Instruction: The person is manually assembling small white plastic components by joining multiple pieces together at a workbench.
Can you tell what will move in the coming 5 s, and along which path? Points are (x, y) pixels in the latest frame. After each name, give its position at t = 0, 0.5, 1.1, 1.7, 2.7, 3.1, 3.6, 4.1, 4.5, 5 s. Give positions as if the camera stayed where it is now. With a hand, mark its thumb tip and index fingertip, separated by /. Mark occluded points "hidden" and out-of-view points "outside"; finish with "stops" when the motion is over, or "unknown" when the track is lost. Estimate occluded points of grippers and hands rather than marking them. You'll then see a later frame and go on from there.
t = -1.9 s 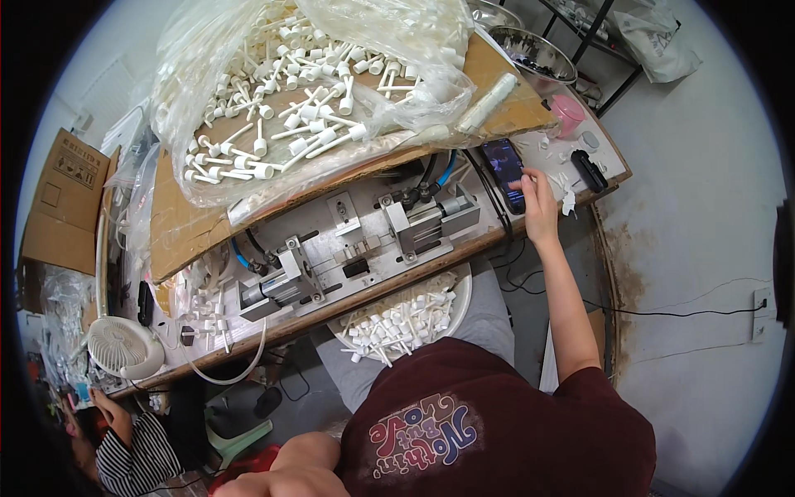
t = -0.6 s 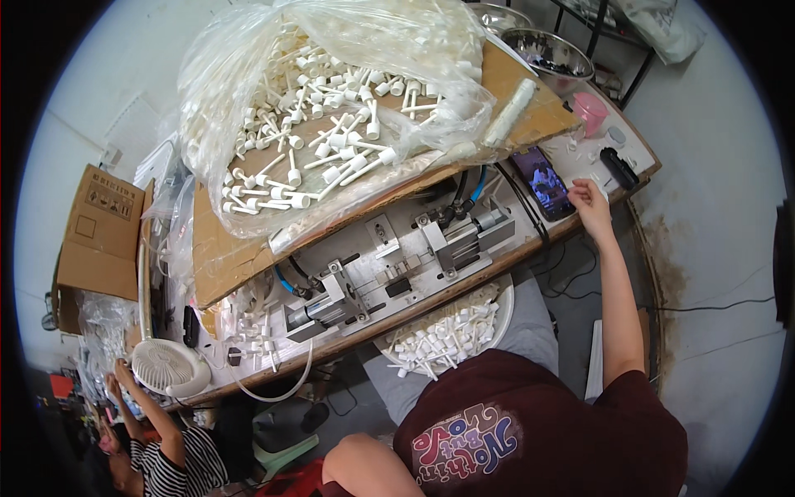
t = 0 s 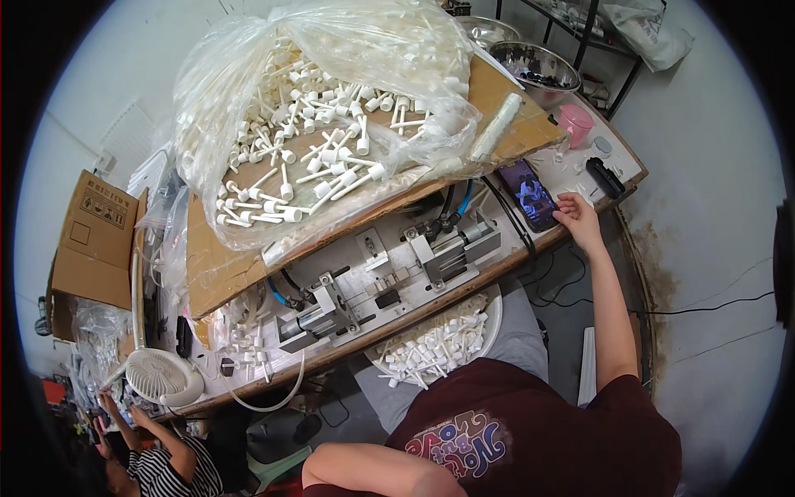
white plastic applicator with cap: (286, 215) (286, 215) (286, 215) (286, 215) (286, 215) (286, 215) (286, 215) (307, 225) (384, 302) (386, 286)
left hand: outside (420, 446)/(394, 405) (412, 433)/(372, 380) (406, 429)/(366, 375) (397, 431)/(369, 382) (386, 428)/(352, 378) (306, 246)/(295, 227) (319, 231)/(302, 219) (400, 328)/(391, 312) (402, 318)/(397, 301)
right hand: (556, 215)/(561, 199) (548, 199)/(554, 186) (546, 192)/(549, 176) (539, 189)/(545, 178) (522, 176)/(537, 168) (528, 175)/(541, 167) (480, 156)/(486, 140) (360, 181)/(340, 170) (353, 171)/(351, 162) (362, 145)/(355, 154)

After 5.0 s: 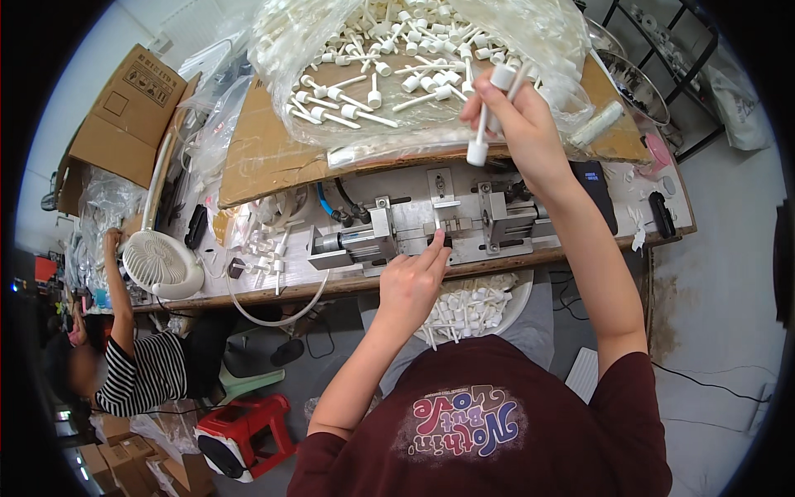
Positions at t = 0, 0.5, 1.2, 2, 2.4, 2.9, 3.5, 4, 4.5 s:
white plastic applicator with cap: (479, 137) (474, 266) (439, 237) (445, 249) hidden hidden hidden hidden hidden
white plastic applicator with cap: (501, 82) (487, 214) (515, 249) (487, 307) (441, 247) (437, 232) (441, 249) hidden hidden
white plastic applicator with cap: (515, 87) (499, 217) (527, 262) (498, 318) (572, 283) (626, 256) hidden hidden (509, 284)
left hand: (442, 269)/(444, 250) (462, 289)/(463, 262) (435, 273)/(435, 260) (487, 321)/(481, 292) (444, 277)/(448, 254) (440, 267)/(442, 252) (447, 287)/(445, 269) (475, 329)/(475, 298) (499, 326)/(511, 301)
right hand: (483, 81)/(469, 87) (473, 219)/(468, 222) (496, 261)/(486, 248) (478, 279)/(470, 246) (556, 252)/(554, 229) (624, 231)/(612, 224) (621, 215)/(610, 215) (619, 200)/(611, 200) (495, 260)/(488, 288)

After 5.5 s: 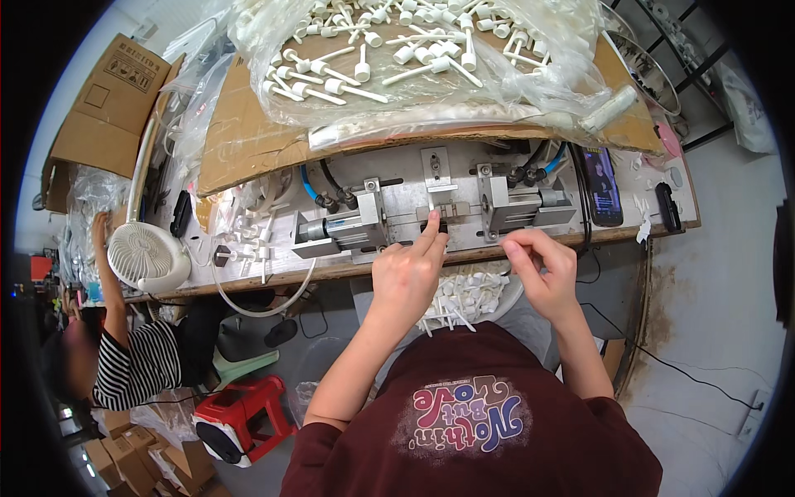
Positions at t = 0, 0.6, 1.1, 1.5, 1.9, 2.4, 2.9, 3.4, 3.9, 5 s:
white plastic applicator with cap: hidden hidden hidden (421, 86) (425, 94) (442, 193) (431, 221) (433, 225) hidden hidden
white plastic applicator with cap: hidden hidden hidden (442, 78) (483, 57) (460, 155) (510, 200) (473, 229) (441, 217) (438, 215)
left hand: (439, 258)/(440, 240) (449, 238)/(438, 218) (411, 107)/(410, 80) (428, 96)/(409, 71) (448, 107)/(420, 72) (450, 224)/(446, 198) (433, 256)/(436, 236) (441, 259)/(440, 239) (428, 93)/(415, 82) (439, 190)/(435, 151)
right hand: (509, 244)/(508, 243) (404, 64)/(423, 25) (419, 93)/(431, 61) (454, 87)/(444, 68) (486, 71)/(489, 39) (470, 181)/(474, 145) (501, 223)/(505, 192) (475, 255)/(480, 231) (451, 259)/(446, 247) (443, 257)/(440, 244)

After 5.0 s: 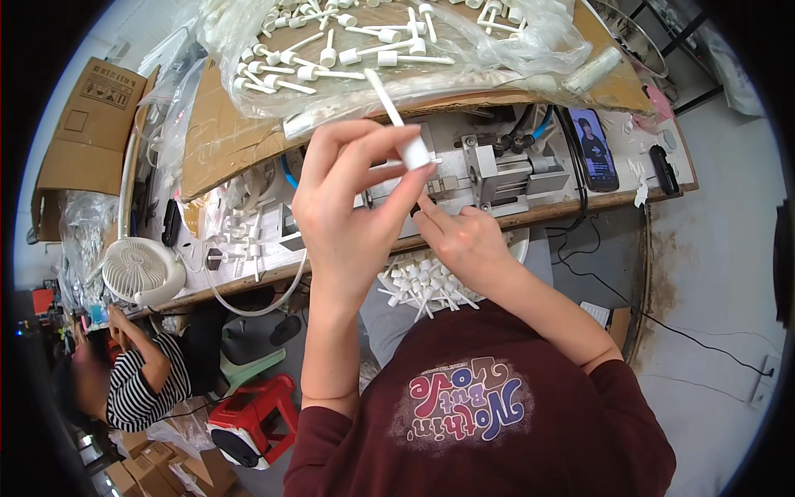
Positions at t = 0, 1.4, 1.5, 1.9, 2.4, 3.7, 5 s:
white plastic applicator with cap: (401, 130) (419, 198) (419, 197) (424, 214) hidden hidden hidden
white plastic applicator with cap: (396, 58) hidden hidden (416, 83) (420, 210) hidden hidden
bunch of white plastic applicators: hidden hidden hidden hidden hidden (413, 198) (351, 232)
white plastic applicator with cap: hidden hidden hidden hidden hidden (460, 143) (419, 195)
left hand: (418, 164)/(409, 124) (425, 234)/(426, 215) (425, 233)/(426, 215) (418, 215)/(408, 193) (312, 78)/(345, 22) (442, 200)/(450, 159) (356, 227)/(356, 203)
right hand: (435, 235)/(431, 222) (378, 74)/(391, 58) (375, 74)/(388, 61) (407, 107)/(412, 79) (435, 241)/(430, 226) (451, 215)/(462, 146) (439, 237)/(437, 229)

